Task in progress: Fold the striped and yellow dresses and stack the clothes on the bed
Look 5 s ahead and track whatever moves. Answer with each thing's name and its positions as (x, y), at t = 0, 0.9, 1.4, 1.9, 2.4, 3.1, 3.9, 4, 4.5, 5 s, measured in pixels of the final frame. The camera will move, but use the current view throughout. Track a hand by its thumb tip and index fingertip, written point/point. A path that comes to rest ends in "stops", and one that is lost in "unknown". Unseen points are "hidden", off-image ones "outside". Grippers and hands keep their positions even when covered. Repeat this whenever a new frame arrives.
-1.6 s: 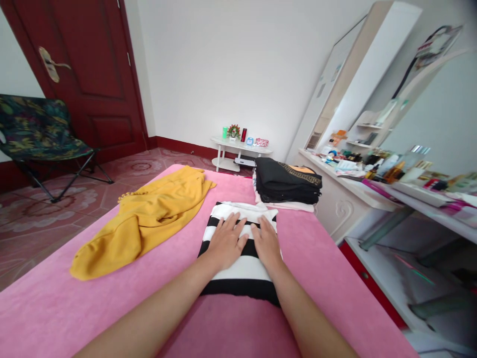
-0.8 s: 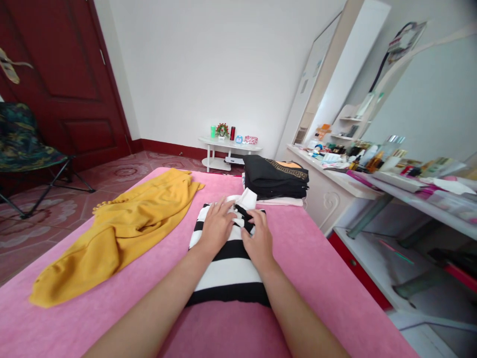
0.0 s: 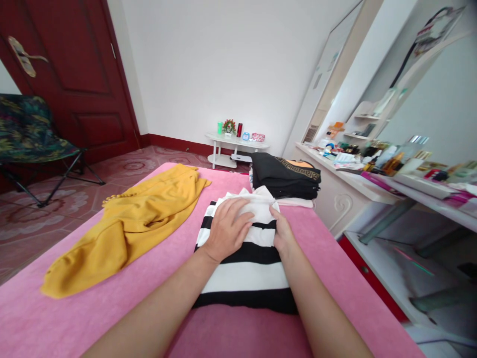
black and white striped dress: (242, 254) (238, 250) (257, 175) (241, 219) (237, 240) (236, 241) (233, 234) (235, 233) (232, 237) (231, 242)
left hand: (249, 224)/(255, 216) (218, 209)/(209, 203) (218, 176)/(215, 163) (212, 216)/(215, 214) (208, 228)/(214, 226) (204, 232)/(218, 231) (224, 254)/(231, 246) (220, 247)/(230, 247) (209, 273)/(226, 275) (238, 227)/(241, 227)
right hand: (266, 208)/(257, 209) (264, 218)/(274, 210) (292, 195)/(302, 182) (269, 225)/(270, 219) (270, 238)/(266, 235) (269, 244)/(261, 243) (248, 252)/(244, 245) (248, 243)/(243, 241) (239, 263)/(240, 260) (231, 251)/(232, 228)

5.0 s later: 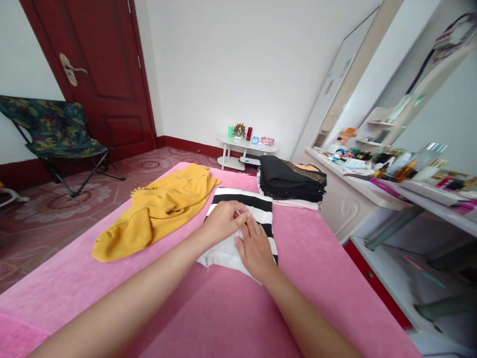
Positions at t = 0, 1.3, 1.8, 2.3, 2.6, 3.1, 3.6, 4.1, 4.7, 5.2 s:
black and white striped dress: (238, 231) (236, 233) (244, 229) (251, 228) (275, 248) (314, 237) (312, 235) (312, 236) (314, 239) (315, 238)
left hand: (246, 217)/(248, 218) (224, 221)/(207, 216) (242, 237)/(245, 224) (251, 234)/(257, 238) (240, 227)/(245, 230) (248, 231)/(249, 241) (251, 235)/(252, 243) (251, 239)/(254, 244) (250, 240)/(253, 246) (222, 222)/(228, 220)
right hand: (238, 239)/(239, 220) (258, 223)/(277, 215) unknown

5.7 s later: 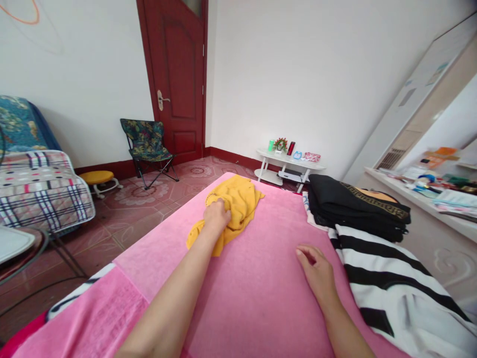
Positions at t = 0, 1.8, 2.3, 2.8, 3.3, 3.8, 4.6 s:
yellow dress: (233, 207) (279, 270) (281, 273) (280, 273) (279, 285) (292, 310) (269, 232)
left hand: (229, 211)/(225, 204) (284, 231)/(274, 223) (279, 231)/(284, 233) (247, 204)/(246, 198) (276, 253)/(275, 235) (245, 261)/(252, 241) (259, 262)/(277, 249)
right hand: (299, 252)/(297, 248) (320, 248)/(321, 244) (327, 258)/(325, 244) (357, 250)/(356, 246) (325, 282)/(322, 267) (392, 285)/(379, 264) (300, 287)/(300, 280)

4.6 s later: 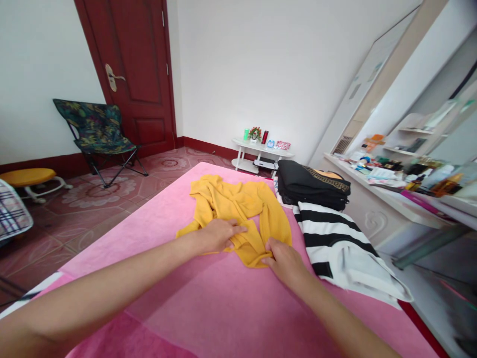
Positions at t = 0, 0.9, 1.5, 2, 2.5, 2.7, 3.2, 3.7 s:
yellow dress: (240, 214) (231, 214) (224, 215) (234, 236) (226, 273) (235, 268) (242, 255) (242, 251)
right hand: (266, 257)/(266, 251) (247, 229)/(243, 213) (243, 225)/(243, 221) (296, 272)/(290, 272) (323, 331)/(315, 340) (298, 242)/(287, 239) (277, 218)/(278, 216) (274, 206)/(270, 201)

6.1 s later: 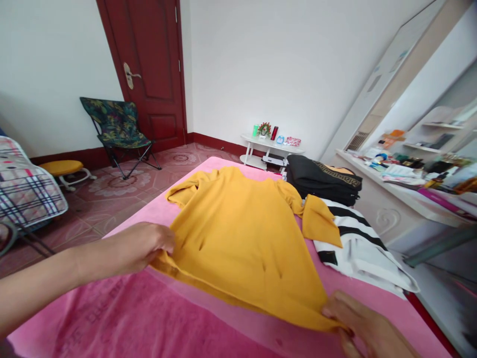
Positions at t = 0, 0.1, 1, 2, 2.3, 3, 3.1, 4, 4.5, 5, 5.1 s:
yellow dress: (242, 234) (242, 239) (232, 240) (232, 248) (233, 248) (246, 238) (249, 237) (260, 246) (263, 244) (260, 252) (260, 252)
left hand: (159, 251)/(170, 262) (152, 266)/(163, 277) (180, 184)/(176, 184) (173, 246)/(170, 237) (167, 255)/(168, 246) (195, 241)/(182, 250) (206, 248)/(196, 255) (249, 221)/(244, 207) stops

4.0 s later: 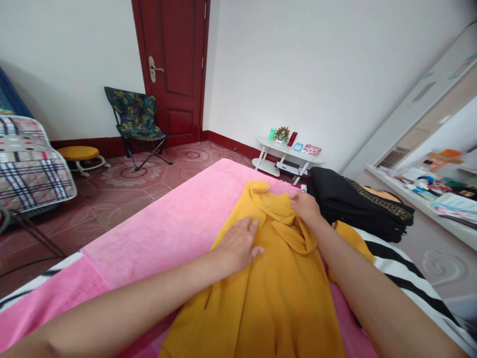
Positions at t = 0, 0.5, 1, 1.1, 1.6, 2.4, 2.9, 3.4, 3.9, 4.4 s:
yellow dress: (268, 273) (272, 271) (268, 279) (268, 279) (268, 279) (268, 279) (268, 288) (261, 281) stops
left hand: (263, 252)/(258, 229) (261, 249)/(254, 226) (260, 249)/(254, 226) (261, 248)/(255, 226) (260, 250)/(254, 228) (260, 250)/(255, 227) (253, 227)/(255, 221) (241, 213)/(243, 214) (249, 308)/(236, 285) (253, 217)/(259, 223)
right hand: (296, 204)/(291, 199) (280, 202)/(280, 204) (256, 190)/(258, 181) (248, 194)/(252, 188) (289, 216)/(290, 211) (287, 246)/(285, 234) (350, 195)/(347, 203) (289, 231)/(289, 226) (278, 243)/(282, 237) (280, 241)/(273, 244)

